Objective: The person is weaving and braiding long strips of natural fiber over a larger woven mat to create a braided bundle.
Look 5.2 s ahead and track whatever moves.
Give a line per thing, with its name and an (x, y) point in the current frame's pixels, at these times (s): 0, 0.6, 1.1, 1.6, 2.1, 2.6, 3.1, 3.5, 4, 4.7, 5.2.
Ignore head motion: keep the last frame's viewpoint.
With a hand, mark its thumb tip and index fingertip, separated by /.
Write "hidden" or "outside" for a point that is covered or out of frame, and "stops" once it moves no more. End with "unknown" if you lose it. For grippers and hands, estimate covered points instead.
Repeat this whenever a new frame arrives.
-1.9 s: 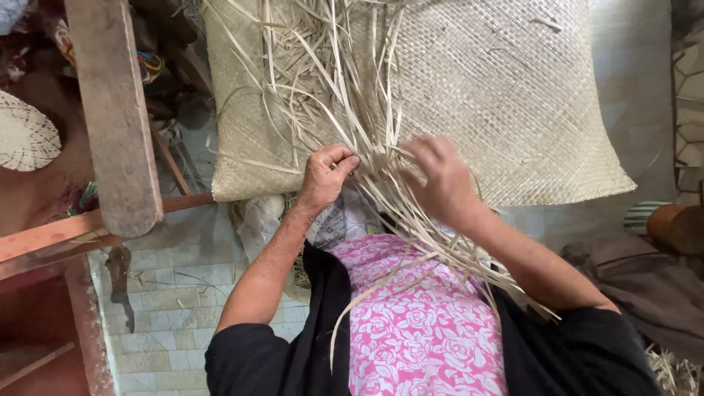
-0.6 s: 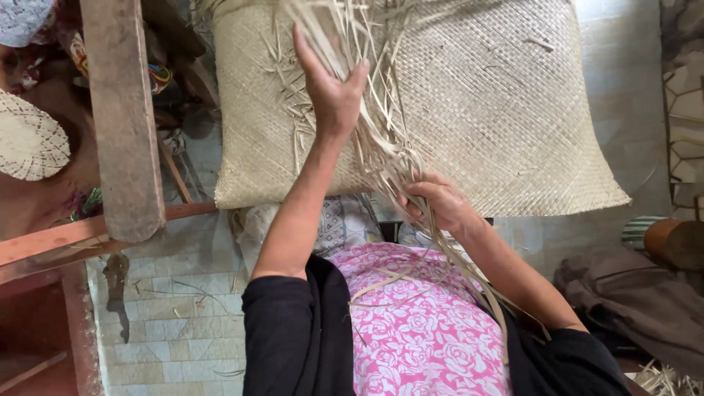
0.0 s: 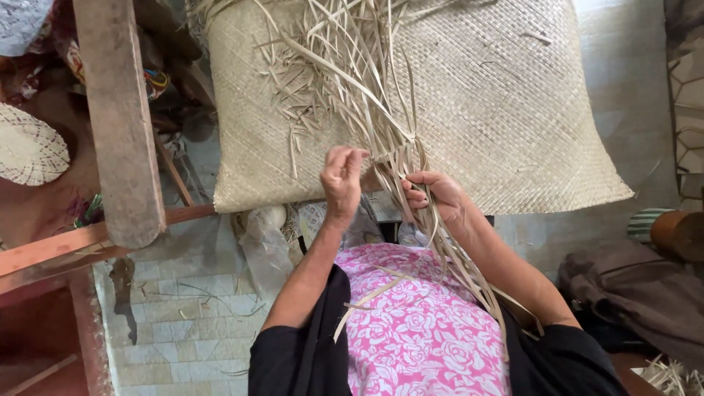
bundle of dried fiber strips: (396, 157) (406, 158) (403, 151) (401, 151) (406, 155) (418, 154) (421, 152) (427, 149) (425, 151) (422, 146) (411, 155)
left hand: (361, 151)/(367, 158) (405, 154)/(390, 153) (414, 143)/(398, 142) (406, 143)/(397, 146) (404, 132)/(387, 149) (375, 162)/(379, 169) (384, 146)/(386, 145) (387, 138)/(393, 134) (408, 153)/(402, 142) (389, 171)/(390, 165) (380, 143)/(382, 142)
right hand: (410, 183)/(407, 183) (427, 154)/(418, 138) (408, 144)/(406, 136) (400, 152)/(401, 144) (417, 151)/(431, 152) (424, 142)/(432, 152) (432, 139)/(439, 149) (440, 138)/(446, 149) (433, 139)/(443, 152) (461, 121)/(455, 110) (425, 139)/(429, 136)

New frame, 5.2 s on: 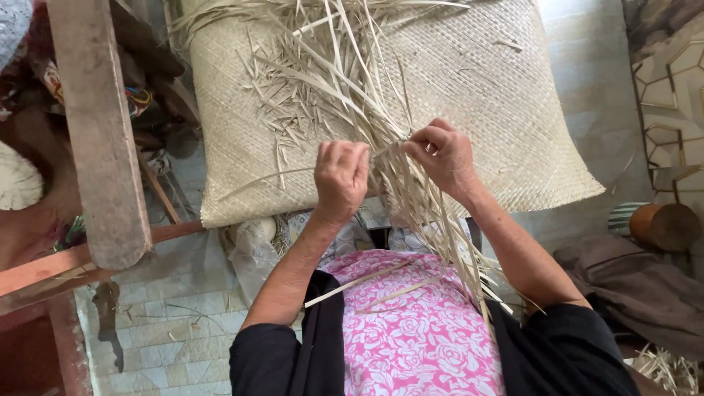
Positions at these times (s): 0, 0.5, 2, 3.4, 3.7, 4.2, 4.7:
bundle of dried fiber strips: (396, 161) (401, 155) (376, 164) stops
left hand: (365, 150)/(367, 149) (387, 149)/(381, 141) (362, 159)/(363, 157) (368, 156)/(361, 157) (365, 157)/(363, 156) (375, 154)/(368, 161) (369, 151)/(363, 156)
right hand: (408, 145)/(412, 141) (412, 145)/(401, 122) (386, 165)/(379, 136) (367, 151)/(363, 148) (374, 151)/(365, 160) (372, 153)/(368, 153) (377, 146)/(375, 141)

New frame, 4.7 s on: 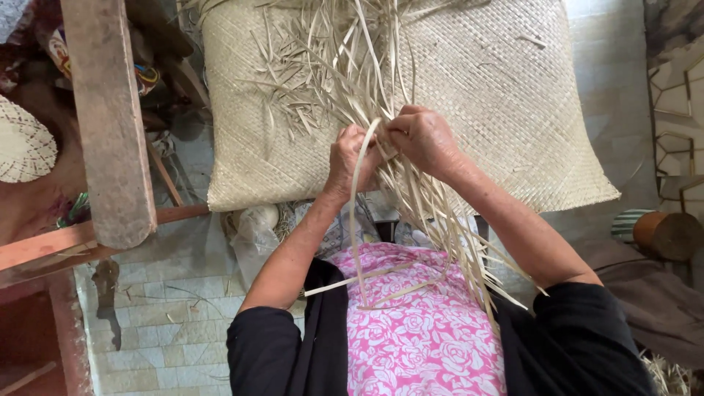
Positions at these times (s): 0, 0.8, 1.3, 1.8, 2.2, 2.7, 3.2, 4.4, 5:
bundle of dried fiber strips: (387, 152) (390, 155) (395, 155) (394, 152) (396, 154) (391, 155) (403, 157) (393, 159) (389, 163)
left hand: (382, 143)/(376, 148) (391, 150)/(386, 146) (385, 143)/(381, 151) (395, 142)/(387, 147) (401, 143)/(396, 133) (329, 64)/(313, 65) (326, 157)/(319, 157) (364, 195)/(368, 199) (348, 176)/(367, 165)
right hand: (391, 139)/(389, 133) (387, 129)/(389, 132) (375, 196)/(373, 204) (390, 199)/(387, 203) (381, 182)/(401, 186) (389, 179)/(404, 181) (429, 157)/(443, 139) (406, 194)/(414, 160) (396, 207)/(404, 173)

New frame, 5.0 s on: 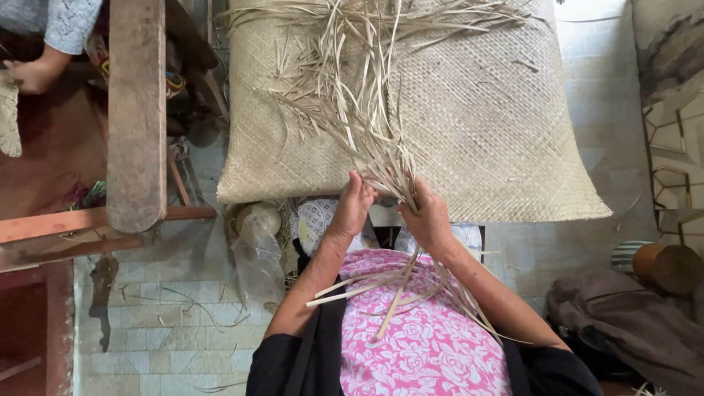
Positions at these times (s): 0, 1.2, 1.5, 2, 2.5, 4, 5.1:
bundle of dried fiber strips: (392, 167) (396, 166) (391, 166) (390, 166) (387, 166) (379, 170) (377, 164)
left hand: (352, 178)/(371, 171) (336, 102)/(307, 95) (352, 140)/(348, 141) (350, 148)/(360, 147) (363, 159)/(362, 167) (367, 163)/(368, 163) (363, 159)/(372, 149)
right hand: (396, 208)/(406, 175) (391, 207)/(385, 207) (387, 204)/(394, 213) (386, 200)/(398, 215) (382, 200)/(393, 213) (377, 163)/(379, 155) (367, 156)/(366, 148)

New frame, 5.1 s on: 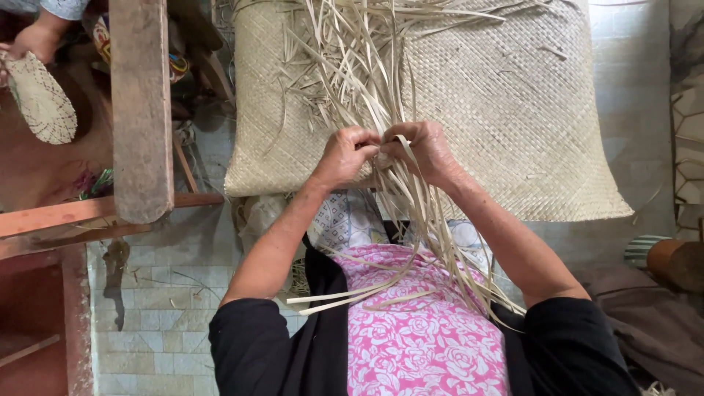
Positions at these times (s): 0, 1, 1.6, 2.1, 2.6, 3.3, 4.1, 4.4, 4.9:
bundle of dried fiber strips: (391, 160) (395, 158) (394, 156) (398, 160) (409, 154) (422, 153) (423, 150) (420, 151) (410, 152)
left hand: (376, 153)/(385, 144) (390, 156)/(384, 153) (386, 155)/(378, 162) (390, 144)/(387, 154) (372, 130)/(370, 138) (418, 146)/(406, 145) (389, 137)/(393, 137) (400, 141)/(399, 147) (403, 143)/(394, 139)
right hand: (381, 152)/(380, 143) (386, 143)/(383, 142) (371, 149)/(381, 152) (381, 188)/(419, 129) (414, 173)/(430, 137) (427, 170)/(442, 144) (432, 144)/(426, 105) (428, 149)/(422, 107) (415, 152)/(418, 103)

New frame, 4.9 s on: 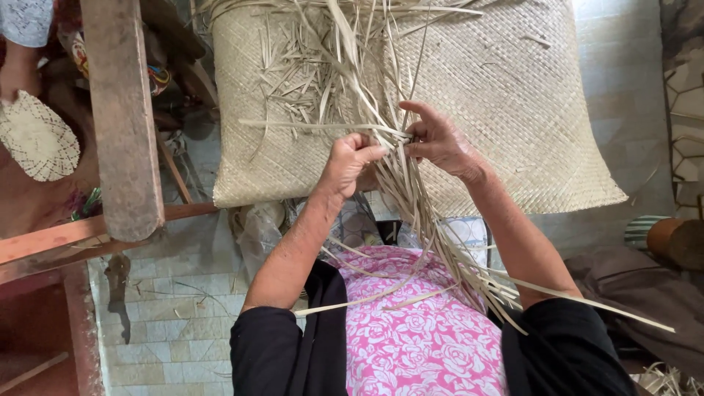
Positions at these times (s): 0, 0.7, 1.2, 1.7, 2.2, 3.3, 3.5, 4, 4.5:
bundle of dried fiber strips: (396, 154) (397, 153) (392, 155) (390, 156) (389, 160) (384, 162) (383, 161) (380, 155) (379, 152)
left hand: (387, 145)/(378, 142) (387, 168)/(402, 156) (379, 151)/(381, 150) (371, 153)/(374, 141) (374, 158)/(373, 152) (367, 162)/(364, 162) (374, 168)/(372, 165) (368, 157)/(364, 153) (365, 160)/(364, 158)
right hand: (401, 153)/(401, 103) (395, 152)/(398, 105) (392, 151)/(387, 111) (400, 148)/(386, 108) (389, 152)/(384, 114) (385, 151)/(382, 123) (384, 151)/(382, 122) (372, 153)/(354, 107) (376, 130)/(367, 87)

